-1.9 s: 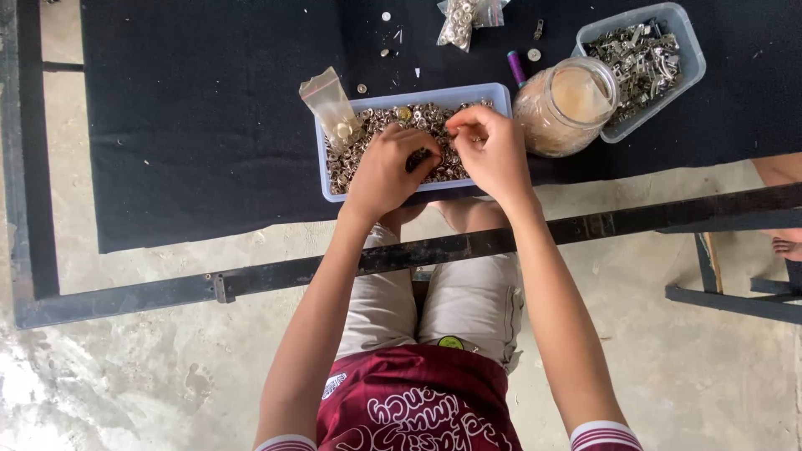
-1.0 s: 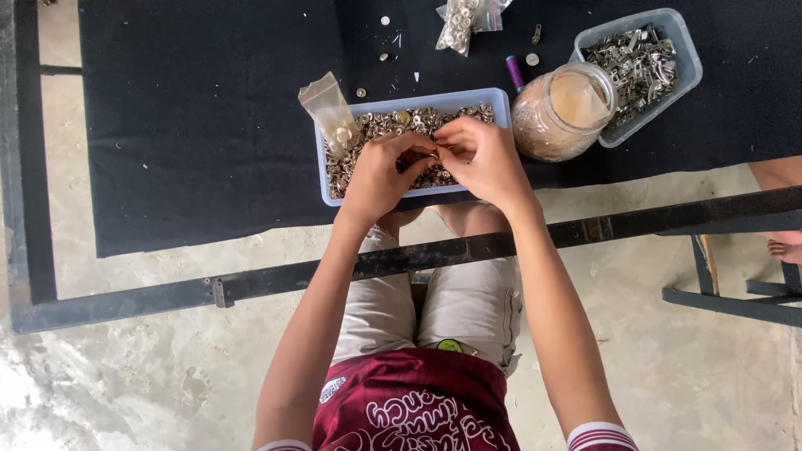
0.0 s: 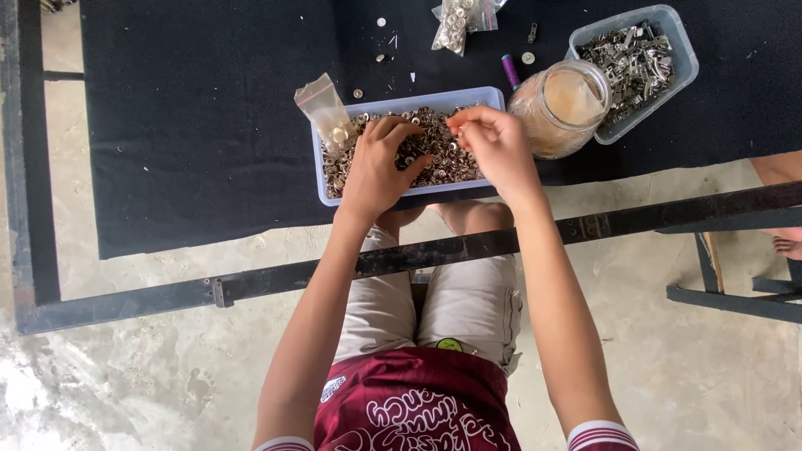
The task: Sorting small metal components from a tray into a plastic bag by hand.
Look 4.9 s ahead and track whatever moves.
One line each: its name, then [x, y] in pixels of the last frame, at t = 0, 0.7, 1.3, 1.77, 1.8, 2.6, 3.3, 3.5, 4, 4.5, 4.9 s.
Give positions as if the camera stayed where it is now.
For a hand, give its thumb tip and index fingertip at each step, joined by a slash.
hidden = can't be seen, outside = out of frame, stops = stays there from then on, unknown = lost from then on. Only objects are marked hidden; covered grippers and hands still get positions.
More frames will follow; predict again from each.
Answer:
left hand: [429, 160]/[422, 131] [408, 151]/[422, 123] [423, 153]/[423, 114] [423, 153]/[423, 121] [423, 154]/[424, 122] [423, 151]/[427, 121] [435, 130]/[432, 110] [444, 127]/[433, 110] [443, 128]/[445, 114] [464, 147]/[462, 140] [461, 151]/[463, 143]
right hand: [464, 127]/[449, 123] [466, 132]/[444, 145] [438, 145]/[436, 135] [441, 139]/[432, 129] [441, 140]/[432, 131] [431, 143]/[434, 137] [477, 120]/[468, 115] [466, 113]/[464, 112] [478, 119]/[471, 123] [482, 122]/[485, 119] [472, 120]/[457, 124]

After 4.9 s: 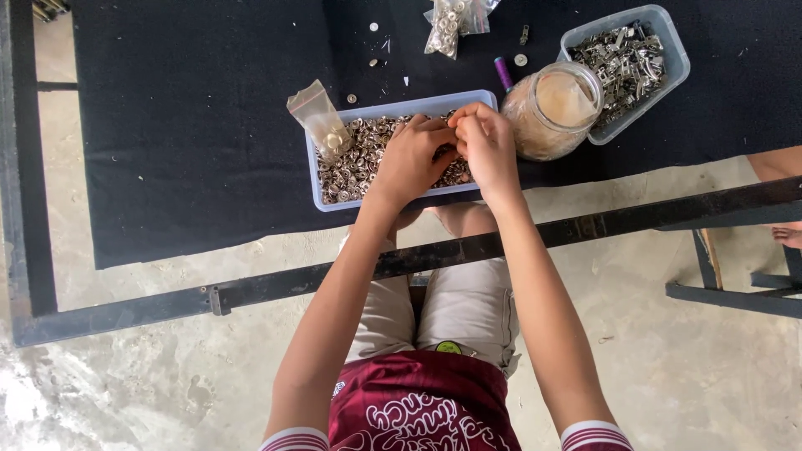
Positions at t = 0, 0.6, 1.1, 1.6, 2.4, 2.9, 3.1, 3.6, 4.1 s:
left hand: [453, 154]/[454, 147] [442, 134]/[450, 124] [447, 125]/[444, 118] [425, 108]/[431, 112] [451, 129]/[445, 127] [427, 127]/[419, 129] [431, 140]/[420, 133] [412, 150]/[419, 133] [406, 144]/[414, 121]
right hand: [462, 125]/[447, 128] [452, 128]/[445, 113] [441, 138]/[449, 119] [445, 135]/[441, 122] [445, 138]/[430, 118] [458, 125]/[433, 129] [455, 129]/[436, 136] [433, 160]/[428, 140] [435, 144]/[431, 137]

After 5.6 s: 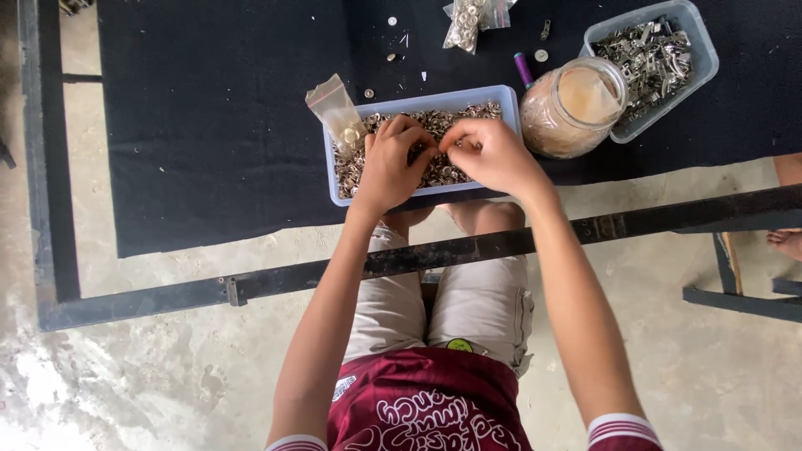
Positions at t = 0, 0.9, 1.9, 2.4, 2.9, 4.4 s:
left hand: [434, 150]/[434, 150] [438, 160]/[444, 155] [426, 144]/[436, 120] [430, 152]/[435, 142] [427, 151]/[439, 132] [419, 145]/[414, 142]
right hand: [450, 153]/[439, 148] [445, 153]/[441, 146] [477, 128]/[461, 132] [478, 137]/[455, 138] [452, 151]/[454, 139] [458, 149]/[447, 142]

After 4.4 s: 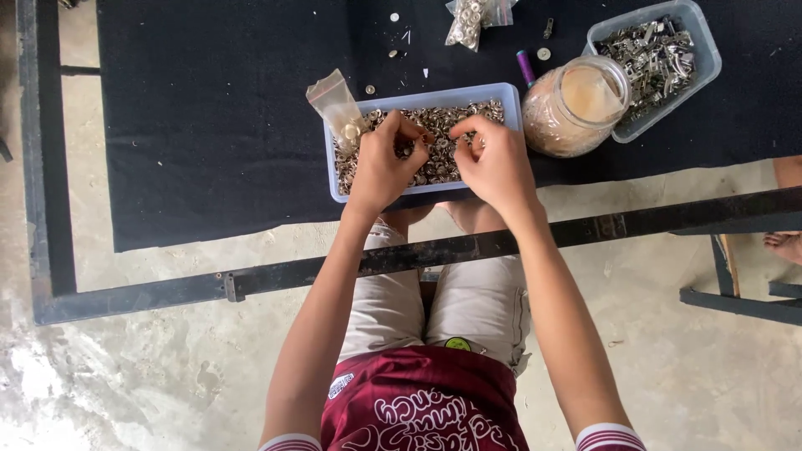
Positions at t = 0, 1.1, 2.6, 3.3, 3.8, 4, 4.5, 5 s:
handful of silver snap buttons: [477, 145] [486, 136] hidden hidden [502, 117] hidden hidden hidden
left hand: [420, 142]/[416, 138] [436, 144]/[437, 128] [434, 138]/[438, 134] [436, 144]/[440, 139] [413, 145]/[431, 117] [433, 148]/[436, 130] [435, 142]/[438, 137] [438, 144]/[440, 139]
right hand: [460, 145]/[449, 138] [452, 138]/[457, 134] [457, 135]/[447, 137] [440, 141]/[437, 137] [515, 99]/[493, 91] [504, 105]/[492, 98] [455, 143]/[450, 140] [452, 141]/[449, 140]

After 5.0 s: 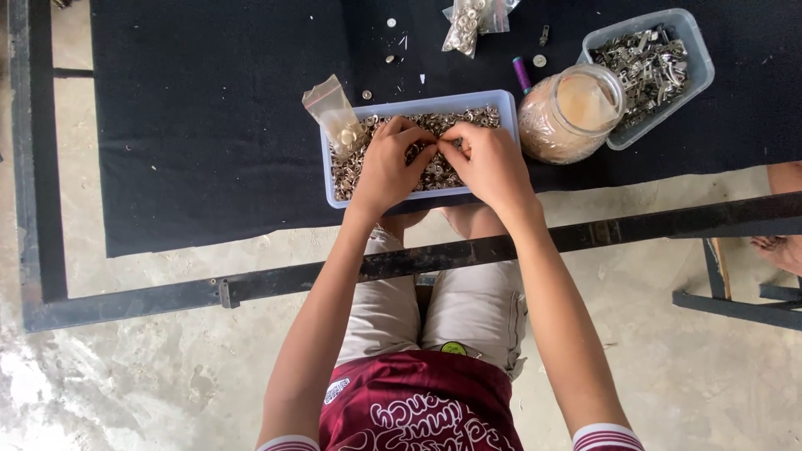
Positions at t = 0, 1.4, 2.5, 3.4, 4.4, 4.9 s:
handful of silver snap buttons: hidden hidden [474, 146] [508, 129] [474, 137] [458, 141]
left hand: [433, 148]/[435, 144] [429, 149]/[437, 145] [432, 150]/[439, 141] [423, 160]/[424, 143] [433, 149]/[427, 138] [420, 121]/[425, 90]
right hand: [447, 146]/[444, 144] [452, 161]/[444, 147] [444, 150]/[439, 140] [500, 103]/[479, 96] [462, 128]/[445, 139] [449, 115]/[436, 123]

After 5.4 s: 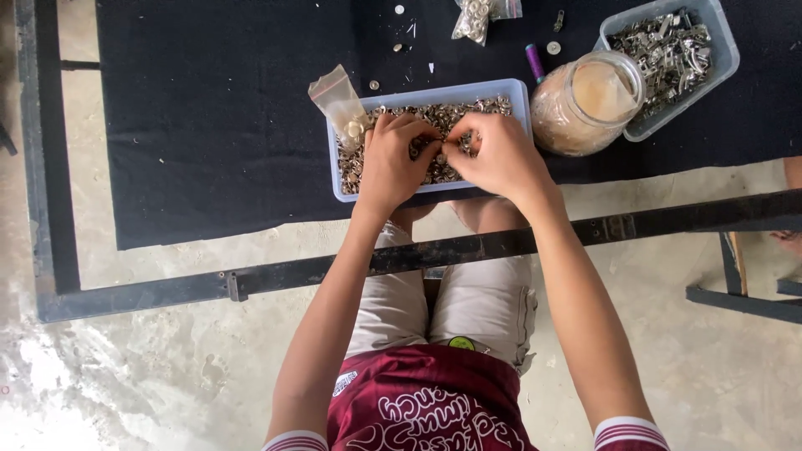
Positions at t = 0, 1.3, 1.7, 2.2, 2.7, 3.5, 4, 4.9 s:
handful of silver snap buttons: hidden hidden [509, 120] [471, 132] hidden hidden hidden hidden
left hand: [439, 143]/[438, 137] [409, 131]/[415, 115] [417, 128]/[425, 112] [422, 133]/[427, 125] [414, 149]/[427, 143] [417, 142]/[414, 98] [417, 136]/[431, 118] [424, 141]/[430, 129]
right hand: [446, 151]/[448, 145] [474, 131]/[464, 132] [520, 105]/[498, 98] [429, 134]/[430, 123] [440, 132]/[437, 135] [432, 162]/[431, 153] [439, 146]/[432, 136] [436, 148]/[428, 137]

